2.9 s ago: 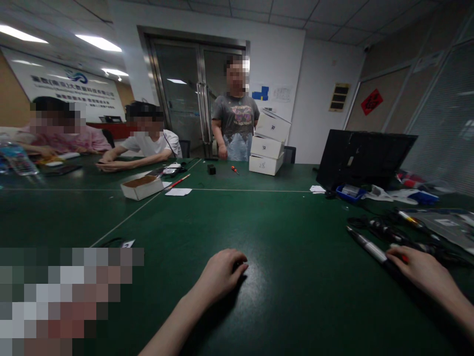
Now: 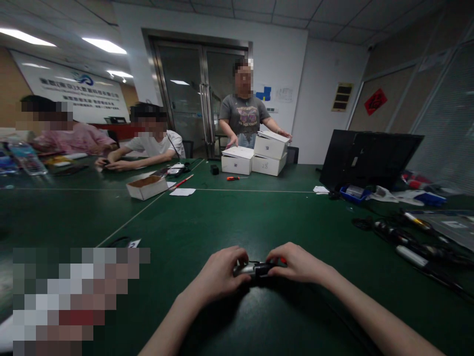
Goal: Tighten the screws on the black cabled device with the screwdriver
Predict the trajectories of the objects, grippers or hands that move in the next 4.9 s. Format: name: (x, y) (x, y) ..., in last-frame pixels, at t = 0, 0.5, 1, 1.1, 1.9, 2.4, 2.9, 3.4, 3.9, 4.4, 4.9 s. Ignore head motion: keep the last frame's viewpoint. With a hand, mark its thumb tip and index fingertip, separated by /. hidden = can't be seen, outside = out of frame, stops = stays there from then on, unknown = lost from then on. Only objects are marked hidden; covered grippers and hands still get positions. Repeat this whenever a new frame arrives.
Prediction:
orange and black screwdriver: (283, 261) (282, 237) (260, 217) (262, 219) (255, 230) stops
left hand: (246, 277)/(246, 269) (251, 271)/(254, 271) stops
right hand: (269, 273)/(266, 266) (273, 247)/(268, 239) (250, 219)/(258, 206) (250, 220)/(258, 208) (245, 229)/(251, 216) (246, 238)/(243, 222) (250, 235)/(243, 218) (252, 235)/(241, 219) (247, 239)/(242, 221) (245, 238)/(245, 223) (245, 236)/(245, 222)

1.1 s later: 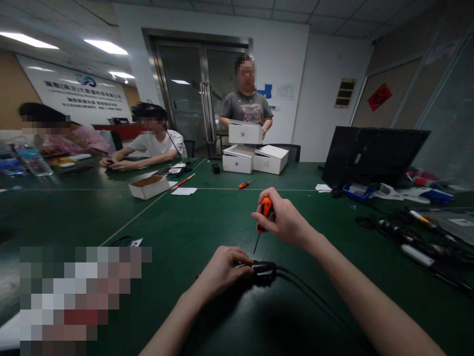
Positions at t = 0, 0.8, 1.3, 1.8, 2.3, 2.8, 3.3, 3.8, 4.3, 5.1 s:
orange and black screwdriver: (262, 219) (255, 229) (253, 231) (253, 231) (252, 230) (252, 231) (253, 232) stops
right hand: (250, 219)/(258, 207) (246, 228)/(251, 216) (246, 237)/(244, 221) (250, 235)/(243, 217) (253, 234)/(241, 218) (248, 238)/(242, 220) (245, 237)/(245, 222) (245, 235)/(245, 221) (246, 235)/(245, 222) (253, 233)/(246, 220)

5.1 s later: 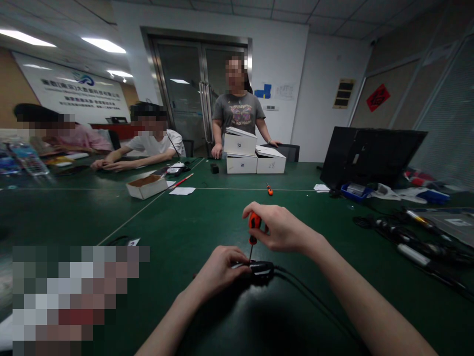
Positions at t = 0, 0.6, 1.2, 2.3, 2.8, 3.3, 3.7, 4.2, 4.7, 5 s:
right hand: (250, 233)/(243, 220) (248, 235)/(247, 222) (243, 236)/(247, 224) (243, 237)/(248, 224) (244, 235)/(246, 222) (241, 236)/(244, 221) (250, 233)/(241, 218) (250, 232)/(243, 216) (250, 231)/(240, 213) (241, 237)/(245, 221)

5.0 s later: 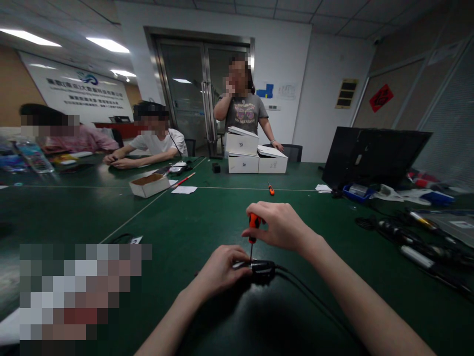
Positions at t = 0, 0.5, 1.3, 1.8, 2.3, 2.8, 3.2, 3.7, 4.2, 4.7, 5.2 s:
right hand: (243, 236)/(246, 220) (240, 235)/(249, 222) (246, 235)/(250, 223) (250, 232)/(249, 222) (254, 234)/(246, 220) (248, 233)/(248, 221) (243, 234)/(252, 223) (257, 230)/(249, 220) (248, 234)/(253, 222) (258, 231)/(249, 222) (258, 229)/(249, 219)

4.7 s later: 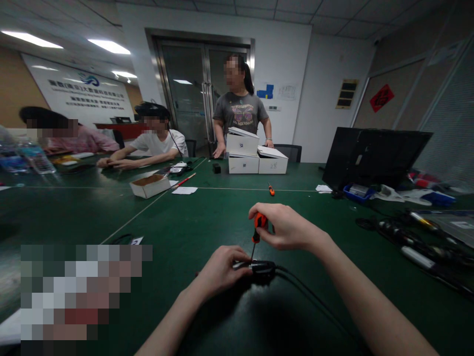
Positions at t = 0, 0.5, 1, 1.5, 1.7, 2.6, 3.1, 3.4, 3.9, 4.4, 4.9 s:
right hand: (259, 231)/(250, 223) (259, 229)/(249, 219) (256, 230)/(251, 219) (246, 235)/(252, 223) (252, 233)/(248, 221) (255, 231)/(247, 216) (244, 235)/(253, 221) (248, 233)/(251, 222) (257, 232)/(249, 219) (247, 235)/(251, 223) (254, 232)/(246, 219)

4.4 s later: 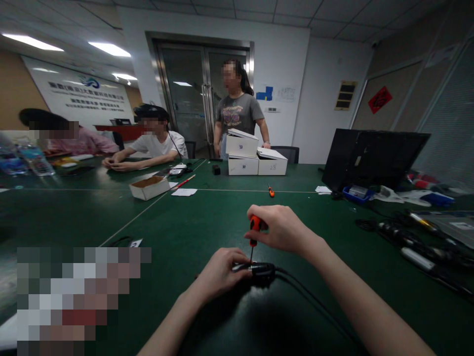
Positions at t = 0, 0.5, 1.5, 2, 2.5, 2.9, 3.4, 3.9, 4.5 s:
right hand: (247, 237)/(251, 225) (254, 234)/(245, 220) (241, 235)/(251, 223) (241, 235)/(252, 224) (243, 236)/(250, 222) (245, 231)/(245, 218) (243, 217)/(244, 222) (244, 229)/(247, 216) (241, 219)/(243, 218)

